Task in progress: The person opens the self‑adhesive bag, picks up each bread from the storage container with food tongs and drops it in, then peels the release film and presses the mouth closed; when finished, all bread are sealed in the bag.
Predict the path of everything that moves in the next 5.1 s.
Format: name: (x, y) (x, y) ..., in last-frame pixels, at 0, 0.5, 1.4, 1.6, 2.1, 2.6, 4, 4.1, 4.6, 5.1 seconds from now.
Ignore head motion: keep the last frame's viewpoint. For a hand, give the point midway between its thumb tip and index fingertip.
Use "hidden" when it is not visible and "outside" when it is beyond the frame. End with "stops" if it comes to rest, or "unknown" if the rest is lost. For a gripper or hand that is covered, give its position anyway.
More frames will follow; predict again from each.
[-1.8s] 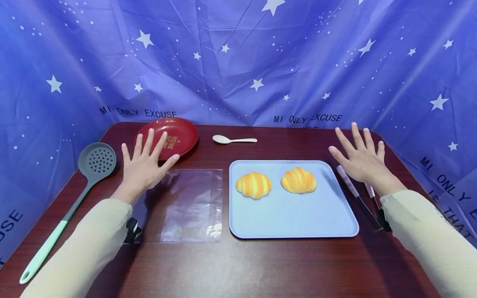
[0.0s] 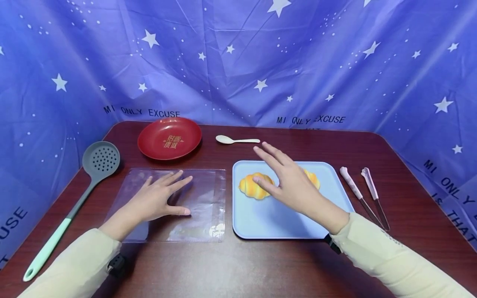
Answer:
left hand: (194, 196) (188, 197) (181, 198) (181, 198) (181, 199) (184, 196) (190, 195) (189, 195) (188, 198) (177, 201)
right hand: (258, 163) (232, 188) (213, 202) (211, 206) (213, 207) stops

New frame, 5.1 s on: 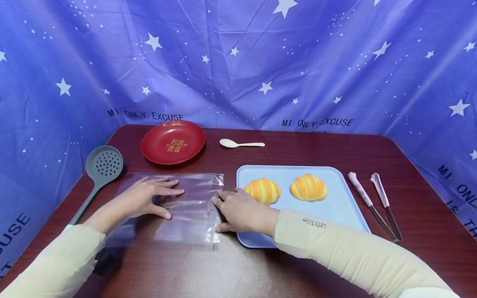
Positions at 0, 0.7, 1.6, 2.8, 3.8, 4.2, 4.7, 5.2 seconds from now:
clear plastic bag: (168, 209) (167, 206) (166, 200) (165, 195) (165, 200) (167, 197) stops
left hand: (180, 207) (178, 204) (173, 191) (173, 180) (169, 185) stops
right hand: (217, 215) (217, 215) (217, 215) (217, 215) (218, 214) (221, 209) (232, 203) (266, 185)

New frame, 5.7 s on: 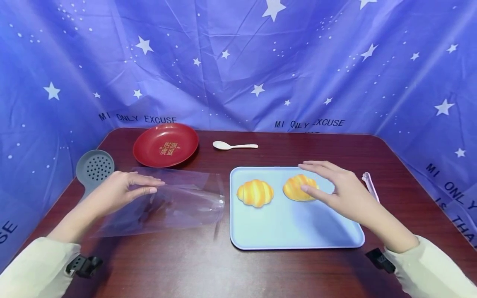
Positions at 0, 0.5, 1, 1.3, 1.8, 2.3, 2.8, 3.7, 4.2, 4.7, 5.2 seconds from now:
pink-tipped metal food tongs: (370, 195) (370, 195) (370, 195) (370, 195) (369, 203) (370, 202) (379, 198) (378, 178) (363, 168) (348, 176) (343, 178)
right hand: (305, 177) (353, 176) (373, 188) (378, 194) (376, 195) (374, 199) (384, 197) (379, 180) (363, 171) (347, 180) (340, 183)

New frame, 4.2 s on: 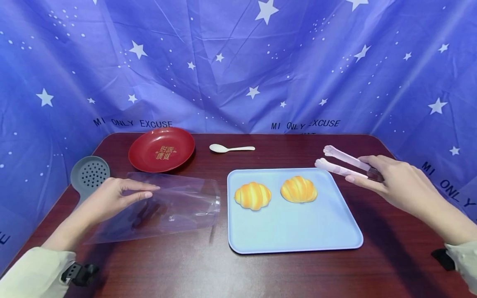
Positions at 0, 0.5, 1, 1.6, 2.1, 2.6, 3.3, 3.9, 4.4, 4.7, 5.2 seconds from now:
pink-tipped metal food tongs: (358, 169) (343, 177) (338, 179) (334, 182) (331, 183) (331, 183) (339, 185) (336, 184) (336, 185) (336, 185) (338, 182)
right hand: (359, 171) (343, 180) (336, 183) (330, 185) (327, 187) (326, 187) (335, 188) (332, 187) (331, 187) (333, 188) (335, 183)

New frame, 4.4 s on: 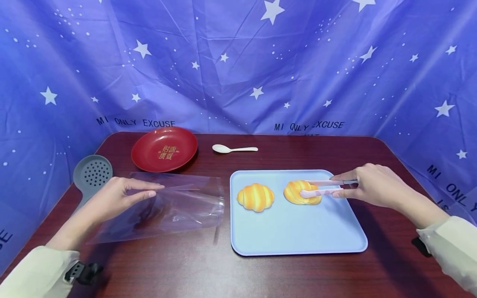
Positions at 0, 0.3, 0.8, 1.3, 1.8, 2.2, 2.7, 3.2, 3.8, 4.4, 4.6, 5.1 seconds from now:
pink-tipped metal food tongs: (341, 187) (341, 188) (343, 184) (332, 181) (310, 181) (285, 185) (263, 188) (248, 191) (229, 193) (216, 191) (212, 192) (200, 196)
yellow croissant bread: (303, 193) (303, 193) (303, 187) (289, 183) (268, 184) (241, 190) (222, 196) (209, 199) (194, 200) (182, 200) (177, 202) (167, 208)
right hand: (336, 190) (337, 190) (340, 186) (327, 182) (303, 183) (279, 187) (257, 191) (243, 194) (224, 194) (212, 194) (209, 195) (197, 200)

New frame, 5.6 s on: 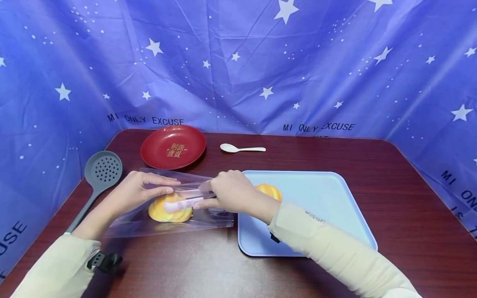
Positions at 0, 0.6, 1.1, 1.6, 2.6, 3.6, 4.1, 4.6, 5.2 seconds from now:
pink-tipped metal food tongs: (201, 199) (198, 196) (195, 202) (205, 201) (269, 182) (305, 185) (308, 190) stops
right hand: (198, 202) (197, 198) (195, 204) (203, 203) (265, 185) (302, 186) (305, 191) (305, 196) (304, 196)

